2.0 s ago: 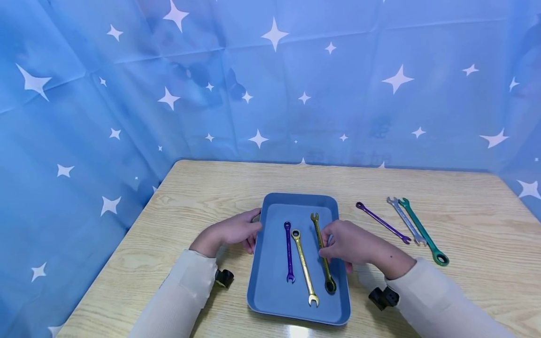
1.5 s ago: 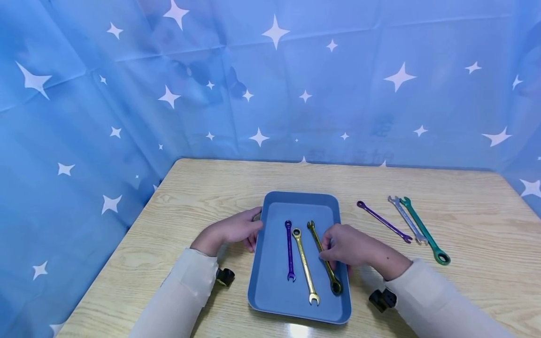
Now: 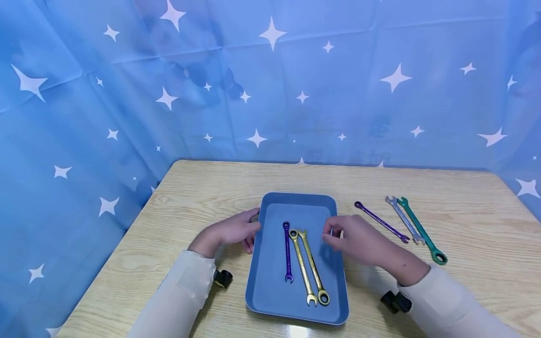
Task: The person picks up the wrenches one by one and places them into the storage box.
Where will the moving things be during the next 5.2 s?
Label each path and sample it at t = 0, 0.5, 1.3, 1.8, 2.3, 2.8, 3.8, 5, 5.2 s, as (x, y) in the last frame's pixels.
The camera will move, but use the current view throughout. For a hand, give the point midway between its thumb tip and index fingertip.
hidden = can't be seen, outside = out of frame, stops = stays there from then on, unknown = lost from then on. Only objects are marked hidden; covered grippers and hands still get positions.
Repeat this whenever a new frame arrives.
long purple ratchet wrench: (382, 223) (382, 223) (382, 223) (381, 224) (383, 230) (385, 229) (374, 226) (352, 217) (347, 219)
right hand: (331, 240) (363, 217) (386, 224) (387, 227) (388, 231) (390, 229) (376, 227) (354, 210) (351, 212)

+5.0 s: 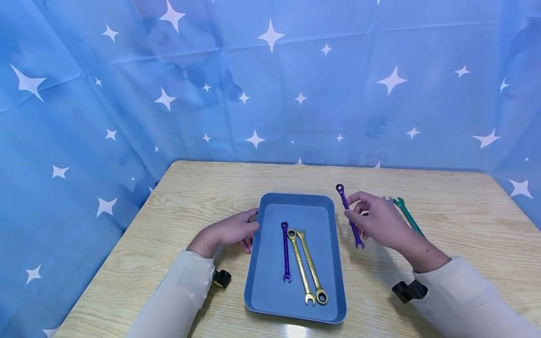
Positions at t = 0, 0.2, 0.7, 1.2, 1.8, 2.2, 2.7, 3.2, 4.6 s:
long purple ratchet wrench: (350, 217) (345, 219) (337, 222) (332, 227) (327, 234) (324, 239) (322, 246) (322, 253) (320, 257)
right hand: (352, 210) (348, 212) (341, 217) (337, 220) (332, 227) (329, 232) (326, 239) (325, 247) (323, 252)

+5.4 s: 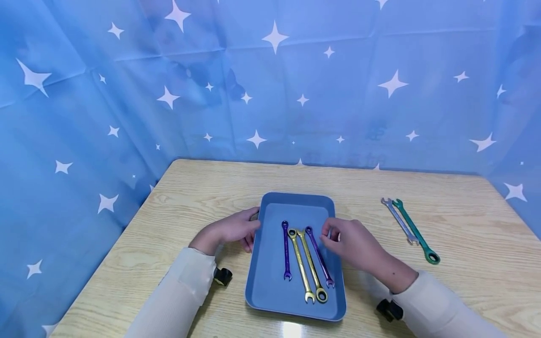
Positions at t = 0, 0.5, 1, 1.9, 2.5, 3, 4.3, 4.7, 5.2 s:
silver open-end wrench: (400, 221) (400, 221) (400, 221) (400, 221) (399, 221) (398, 222) (388, 229) (384, 230) (383, 230)
right hand: (330, 240) (346, 231) (372, 229) (403, 226) (407, 229) (410, 233) (398, 242) stops

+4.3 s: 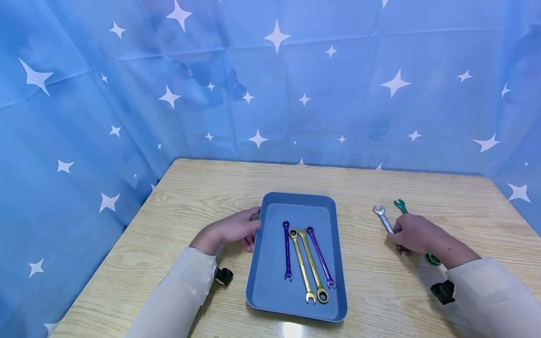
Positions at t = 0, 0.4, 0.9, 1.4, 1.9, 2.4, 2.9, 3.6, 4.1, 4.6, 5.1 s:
silver open-end wrench: (390, 230) (386, 230) (385, 230) (385, 230) (378, 230) (367, 225) (354, 222) (333, 220) (316, 223) (301, 233) (293, 244)
right hand: (400, 242) (397, 242) (396, 242) (393, 240) (389, 238) (377, 236) (362, 236) (340, 234) (322, 236) (309, 247) (301, 255)

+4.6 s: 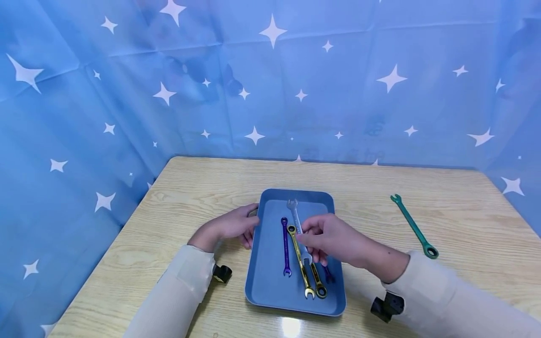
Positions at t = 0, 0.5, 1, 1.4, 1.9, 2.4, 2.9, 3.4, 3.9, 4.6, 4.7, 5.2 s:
silver open-end wrench: (299, 230) (291, 241) (284, 249) (283, 251) (281, 251) (280, 250) (280, 251) (272, 251) stops
right hand: (307, 243) (299, 251) (293, 258) (290, 258) (289, 259) (286, 258) (286, 257) (284, 257) (288, 250) (347, 218) (358, 215) (403, 208)

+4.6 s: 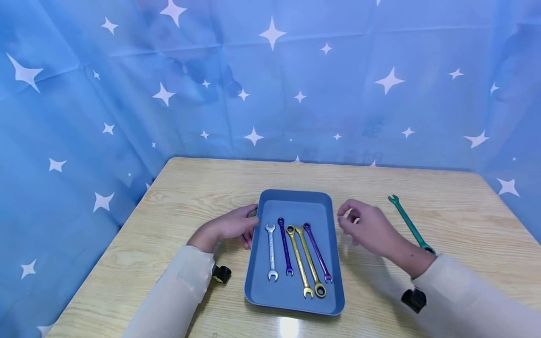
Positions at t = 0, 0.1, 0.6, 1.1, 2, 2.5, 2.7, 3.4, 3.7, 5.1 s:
green ratchet wrench: (412, 226) (412, 226) (412, 226) (412, 226) (412, 225) (414, 226) (414, 226) (415, 228) (414, 228) (390, 230)
right hand: (345, 219) (356, 215) (401, 208) (420, 221) (414, 226) (416, 226) (417, 227) (419, 230) (419, 230) (398, 229)

